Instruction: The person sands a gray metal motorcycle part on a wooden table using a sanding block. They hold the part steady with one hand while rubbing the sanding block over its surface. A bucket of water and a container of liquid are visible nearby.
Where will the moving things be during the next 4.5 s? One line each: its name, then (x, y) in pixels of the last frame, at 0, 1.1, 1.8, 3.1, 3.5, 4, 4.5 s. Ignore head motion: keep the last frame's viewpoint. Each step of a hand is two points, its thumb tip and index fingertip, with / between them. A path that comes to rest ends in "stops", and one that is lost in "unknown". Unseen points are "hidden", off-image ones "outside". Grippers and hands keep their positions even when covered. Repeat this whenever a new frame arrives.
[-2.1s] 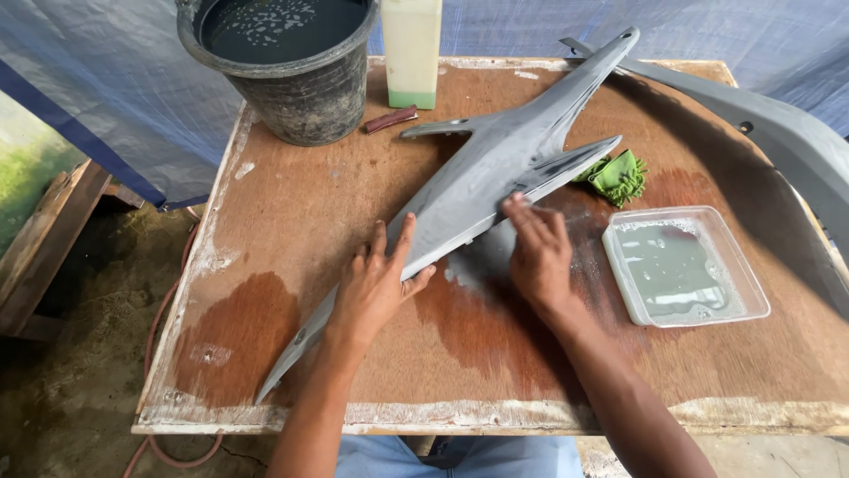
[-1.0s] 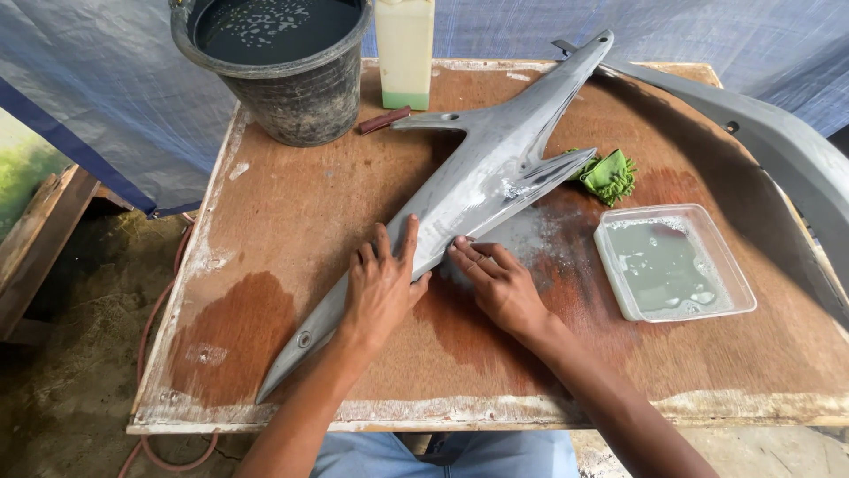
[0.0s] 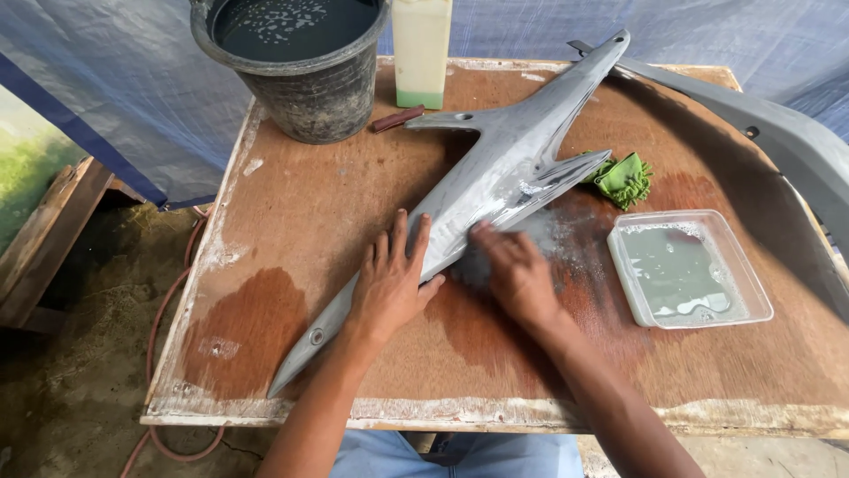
small dark sanding pad: (479, 231) (511, 214) (462, 241) (455, 249) (462, 242) (457, 245) (453, 247)
right hand: (490, 253)/(471, 232) (514, 231)/(496, 215) (470, 257)/(456, 251) (469, 267)/(447, 253) (481, 259)/(455, 243) (475, 260)/(448, 248) (468, 260)/(443, 250)

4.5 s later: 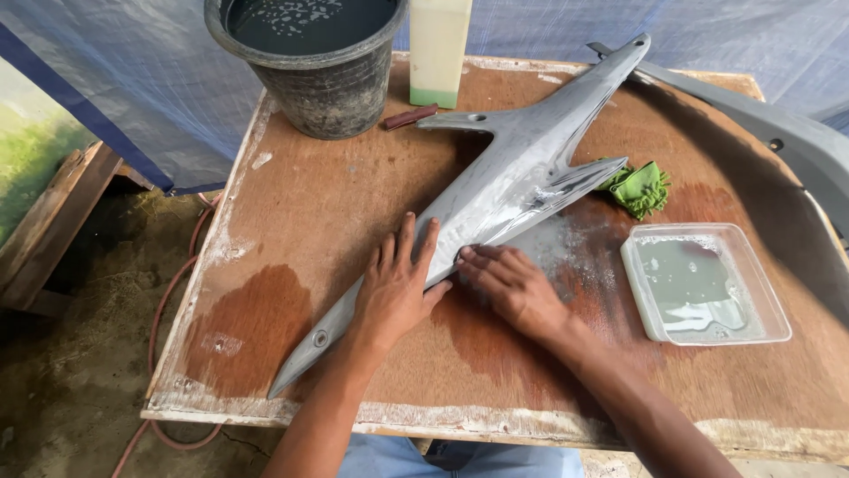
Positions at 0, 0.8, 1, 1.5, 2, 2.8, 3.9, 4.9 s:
clear square plastic tub: (704, 284) (704, 284) (704, 284) (704, 284) (704, 284) (711, 287) (670, 259) (669, 258)
small dark sanding pad: (466, 255) (546, 199) (596, 208) (655, 258) (657, 252) (648, 258) (615, 234) (643, 228)
right hand: (480, 269)/(455, 258) (552, 210)/(542, 199) (592, 222)/(594, 214) (657, 261)/(662, 277) (656, 264)/(660, 256) (652, 264)/(644, 251) (610, 237)/(609, 221) (641, 230)/(639, 214)

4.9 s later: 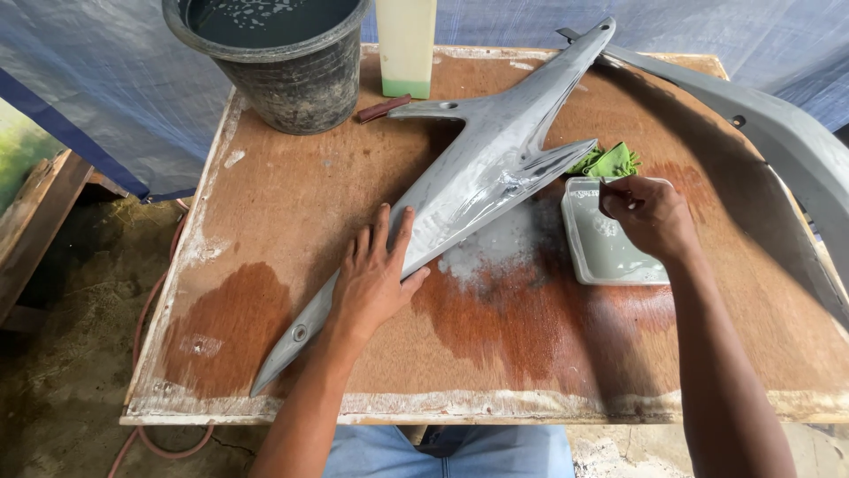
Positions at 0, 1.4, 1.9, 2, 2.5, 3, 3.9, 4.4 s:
small dark sanding pad: (610, 203) (469, 197) (444, 227) (438, 227) (472, 197) (482, 185) (487, 186) (489, 178)
right hand: (608, 205)/(606, 190) (477, 218)/(457, 204) (460, 237)/(442, 232) (448, 241)/(434, 234) (484, 215)/(462, 205) (493, 205)/(468, 198) (496, 204)/(472, 197) (501, 197)/(476, 187)

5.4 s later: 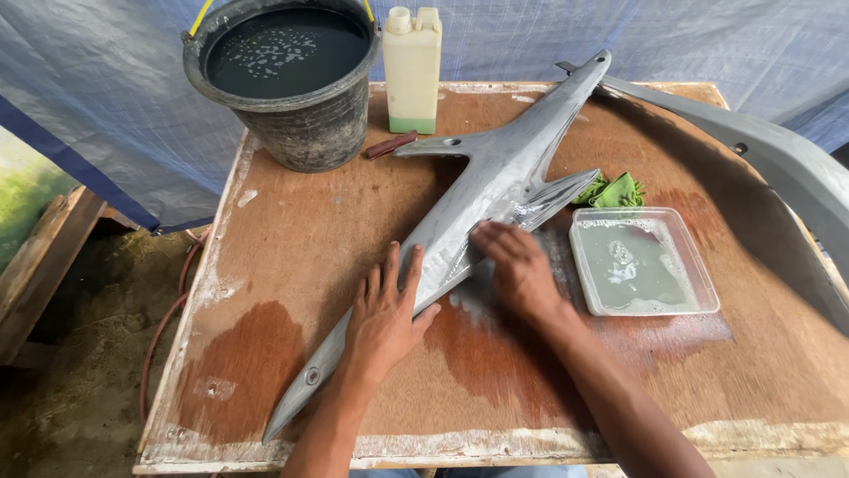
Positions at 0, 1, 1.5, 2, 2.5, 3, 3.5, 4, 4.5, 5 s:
small dark sanding pad: (480, 232) (464, 252) (455, 261) (449, 266) (452, 265) (448, 266) (459, 255) (483, 228) (488, 218) (494, 216)
right hand: (490, 249)/(467, 238) (478, 266)/(455, 256) (474, 270)/(449, 266) (468, 273)/(439, 267) (465, 280)/(442, 272) (461, 277)/(444, 271) (469, 266)/(448, 259) (495, 242)/(473, 230) (501, 240)/(474, 228) (505, 238)/(480, 224)

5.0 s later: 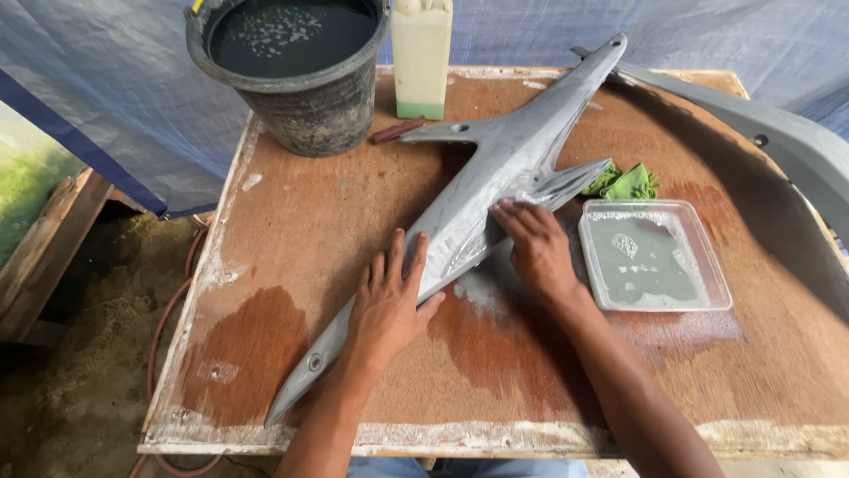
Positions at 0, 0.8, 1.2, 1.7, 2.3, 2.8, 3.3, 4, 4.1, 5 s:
small dark sanding pad: (501, 208) (460, 251) (447, 268) (452, 261) (485, 242) (481, 243) (485, 241) (468, 255) (449, 271) (458, 260)
right hand: (512, 231)/(487, 216) (471, 269)/(449, 259) (467, 277)/(442, 272) (469, 275)/(447, 267) (496, 258)/(473, 248) (489, 259)/(469, 249) (495, 256)/(471, 250) (480, 273)/(461, 269) (462, 283)/(445, 283) (472, 274)/(452, 269)

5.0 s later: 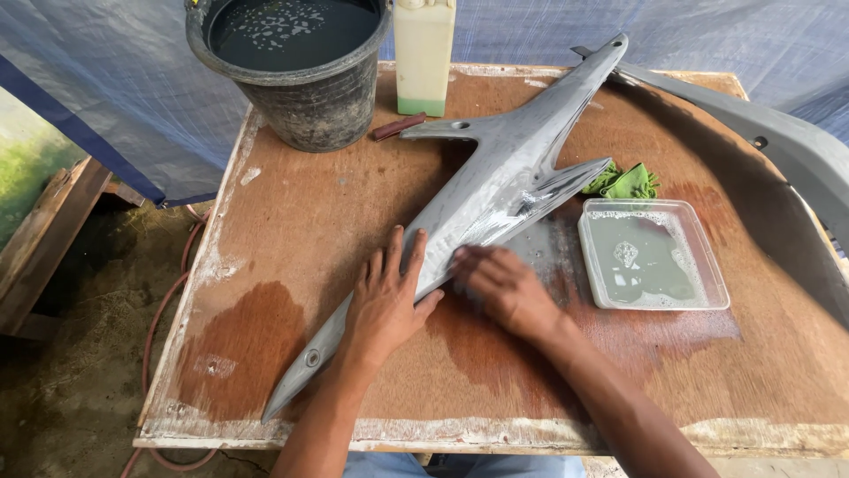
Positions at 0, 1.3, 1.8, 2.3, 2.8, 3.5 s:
small dark sanding pad: (460, 256) (509, 213) (502, 212) (493, 217) (484, 224) (465, 243)
right hand: (474, 270)/(454, 265) (519, 233)/(497, 222) (515, 231)/(489, 222) (504, 233)/(479, 225) (496, 240)/(472, 232) (477, 255)/(459, 253)

